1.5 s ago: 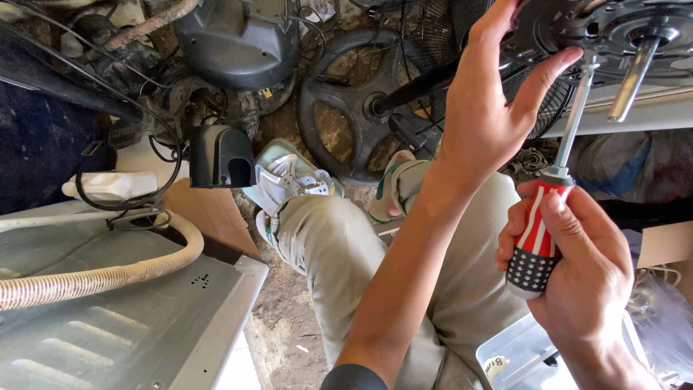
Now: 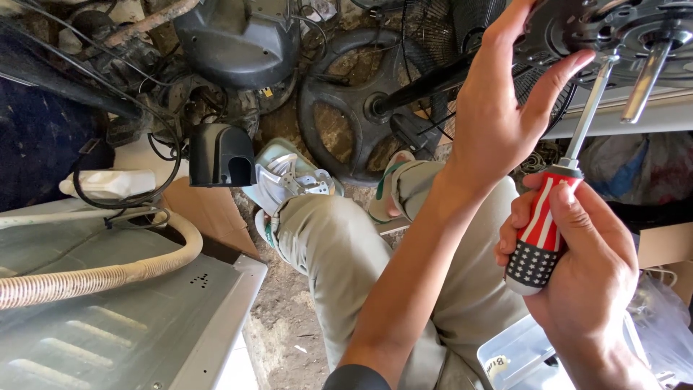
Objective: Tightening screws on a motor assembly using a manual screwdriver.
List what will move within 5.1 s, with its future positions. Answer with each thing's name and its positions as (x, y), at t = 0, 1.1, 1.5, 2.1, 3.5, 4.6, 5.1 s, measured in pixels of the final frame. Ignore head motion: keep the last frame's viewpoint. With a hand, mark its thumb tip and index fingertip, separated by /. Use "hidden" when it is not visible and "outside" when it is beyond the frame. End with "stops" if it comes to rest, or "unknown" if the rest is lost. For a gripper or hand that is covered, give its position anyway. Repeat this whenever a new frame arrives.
flag-pattern screwdriver: (554, 198) (560, 201) (555, 199) (561, 200) (563, 202) (544, 213) (550, 210)
black round fan motor plate assembly: (626, 32) (634, 32) (629, 32) (632, 31) (633, 29) (640, 30) (651, 31)
left hand: (579, 62)/outside (585, 68)/(538, 2) (577, 61)/outside (579, 62)/outside (576, 58)/outside (569, 61)/outside (544, 51)/(517, 6)
right hand: (565, 185)/(522, 188) (572, 189)/(528, 192) (565, 185)/(521, 187) (576, 188)/(525, 188) (581, 185)/(525, 191) (553, 210)/(508, 205) (563, 211)/(513, 202)

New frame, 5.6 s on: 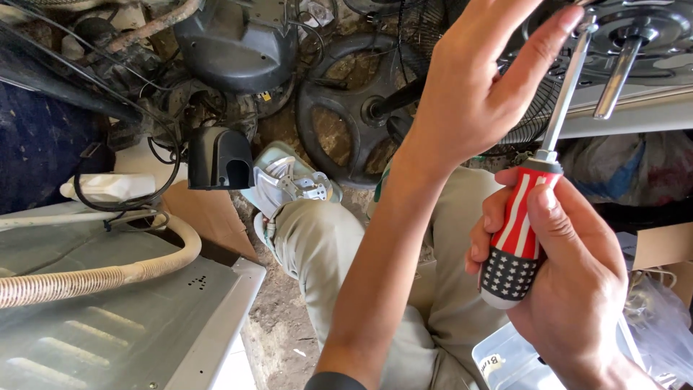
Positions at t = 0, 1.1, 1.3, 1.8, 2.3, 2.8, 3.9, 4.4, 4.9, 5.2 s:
flag-pattern screwdriver: (532, 193) (534, 188) (538, 184) (536, 184) (538, 184) (534, 179) (547, 186) (544, 186) stops
black round fan motor plate assembly: (617, 28) (630, 26) (635, 22) (641, 17) (641, 16) (643, 15) (650, 10) stops
small silver screw: (590, 26) (592, 17) (596, 11) (598, 9) (594, 9) (593, 9) (602, 7) (598, 12) (594, 18) (597, 13)
left hand: (566, 23)/outside (556, 27)/outside (561, 17)/outside (558, 4)/outside (554, 4)/outside (549, 3)/outside (553, 2)/outside (553, 6)/outside (556, 10)/outside (560, 11)/outside
right hand: (543, 188)/(494, 181) (552, 178)/(493, 173) (558, 174)/(512, 199) (559, 173)/(495, 148) (573, 173)/(516, 169) (546, 176)/(500, 165) (581, 179)/(501, 167) (576, 179)/(499, 170) (565, 182)/(494, 173) (571, 179)/(495, 171)

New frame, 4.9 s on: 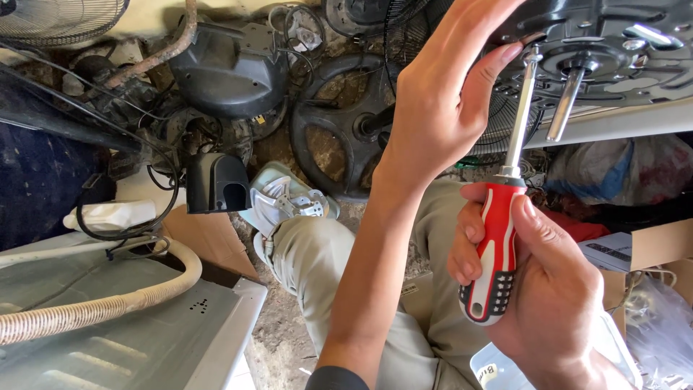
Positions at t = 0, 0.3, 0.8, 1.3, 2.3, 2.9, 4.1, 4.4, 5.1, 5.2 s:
flag-pattern screwdriver: (502, 208) (503, 207) (505, 207) (509, 206) (517, 205) (511, 201) (510, 201) (506, 202) (510, 194) (516, 194)
black round fan motor plate assembly: (585, 49) (586, 47) (587, 47) (591, 46) (591, 41) (597, 40) (604, 39) (601, 40) (600, 36) (597, 35)
small silver screw: (534, 55) (536, 51) (539, 50) (542, 49) (540, 44) (544, 45) (544, 45) (543, 45) (546, 36) (544, 34)
left hand: (507, 44)/outside (512, 44)/outside (512, 44)/outside (512, 38)/outside (513, 34)/outside stops
right hand: (525, 200)/(462, 194) (530, 198)/(463, 192) (531, 198)/(465, 191) (538, 194)/(470, 180) (546, 191)/(484, 190) (541, 193)/(474, 189) (527, 185)/(470, 195) (523, 184)/(468, 193) (541, 172)/(466, 161) (517, 188)/(491, 170)

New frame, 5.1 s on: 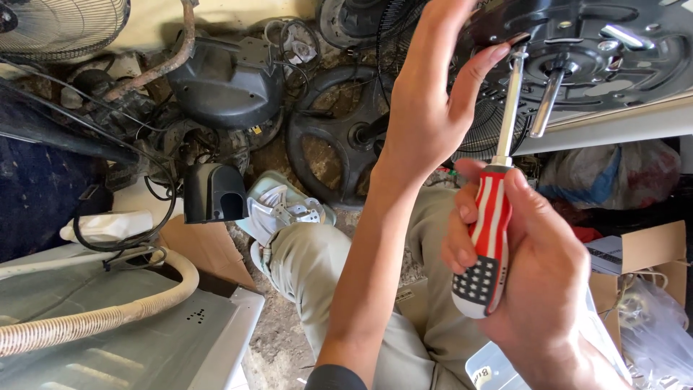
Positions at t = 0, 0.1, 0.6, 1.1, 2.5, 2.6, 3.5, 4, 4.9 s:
flag-pattern screwdriver: (494, 198) (498, 197) (489, 199) (486, 201) (474, 205) stops
small silver screw: (520, 53) (518, 51) (519, 53) (519, 58) (512, 67) (514, 66) stops
left hand: (491, 45)/outside (491, 46)/outside (492, 61)/(486, 0) (490, 68)/(482, 17) (490, 72)/(484, 26) (490, 72)/(485, 25) (488, 70)/(483, 19) stops
right hand: (521, 177)/(453, 168) (499, 192)/(475, 176) (499, 185)/(466, 170) (500, 192)/(463, 173) (485, 195)/(453, 180) (487, 193)/(454, 178) (501, 191)/(461, 199) (470, 196)/(462, 194) (504, 190)/(458, 187)

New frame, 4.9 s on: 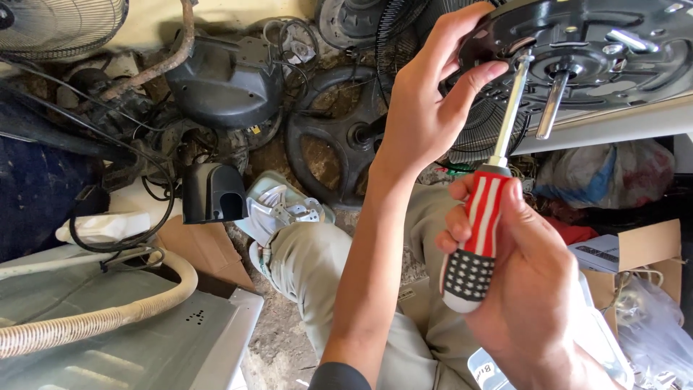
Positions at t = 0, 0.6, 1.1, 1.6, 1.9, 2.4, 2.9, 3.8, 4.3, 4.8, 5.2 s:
flag-pattern screwdriver: (486, 198) (482, 194) (485, 193) (482, 194) (488, 192) (482, 209) (617, 349) (657, 350) (617, 345) (613, 345) (611, 345)
black round fan motor plate assembly: (573, 53) (575, 52) (575, 50) (578, 50) (577, 51) (589, 54) hidden hidden hidden hidden hidden
left hand: (498, 67)/(493, 15) (497, 67)/(492, 16) (496, 66)/(491, 17) (495, 65)/(490, 17) (496, 66)/(490, 13) (500, 67)/(496, 12) (517, 187)/(505, 151) (530, 374)/(535, 381) (530, 376)/outside (524, 351)/(526, 385) (518, 353)/(532, 373)
right hand: (513, 185)/(467, 183) (513, 181)/(465, 183) (510, 185)/(459, 184) (495, 183)/(462, 189) (513, 179)/(455, 191) (489, 210)/(461, 207) (623, 379)/(599, 332) (636, 376)/(646, 358) (595, 356)/(594, 341) (590, 352)/(595, 336) (588, 352)/(592, 335)

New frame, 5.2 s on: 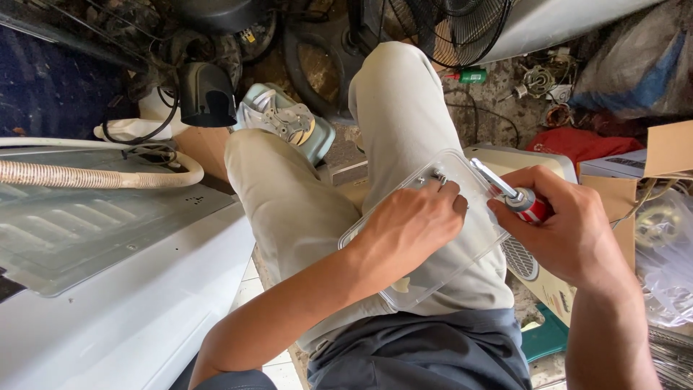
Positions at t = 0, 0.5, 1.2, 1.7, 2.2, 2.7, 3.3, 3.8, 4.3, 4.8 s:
flag-pattern screwdriver: (522, 200) (521, 200) (517, 198) (516, 199) (514, 199) (511, 196) (510, 195) (511, 197) (511, 190) (509, 190)
small metal screw: hidden hidden hidden hidden hidden (425, 180) (417, 162) (420, 162) (415, 152) (412, 151)
left hand: (423, 210)/(433, 227) (443, 207)/(442, 236) (439, 207)/(445, 236) (426, 208)/(435, 242) (433, 203)/(452, 196) (423, 191)/(425, 173) (409, 168)/(419, 154) (412, 163)/(419, 149) (409, 158)/(412, 146) (408, 159)/(410, 144)

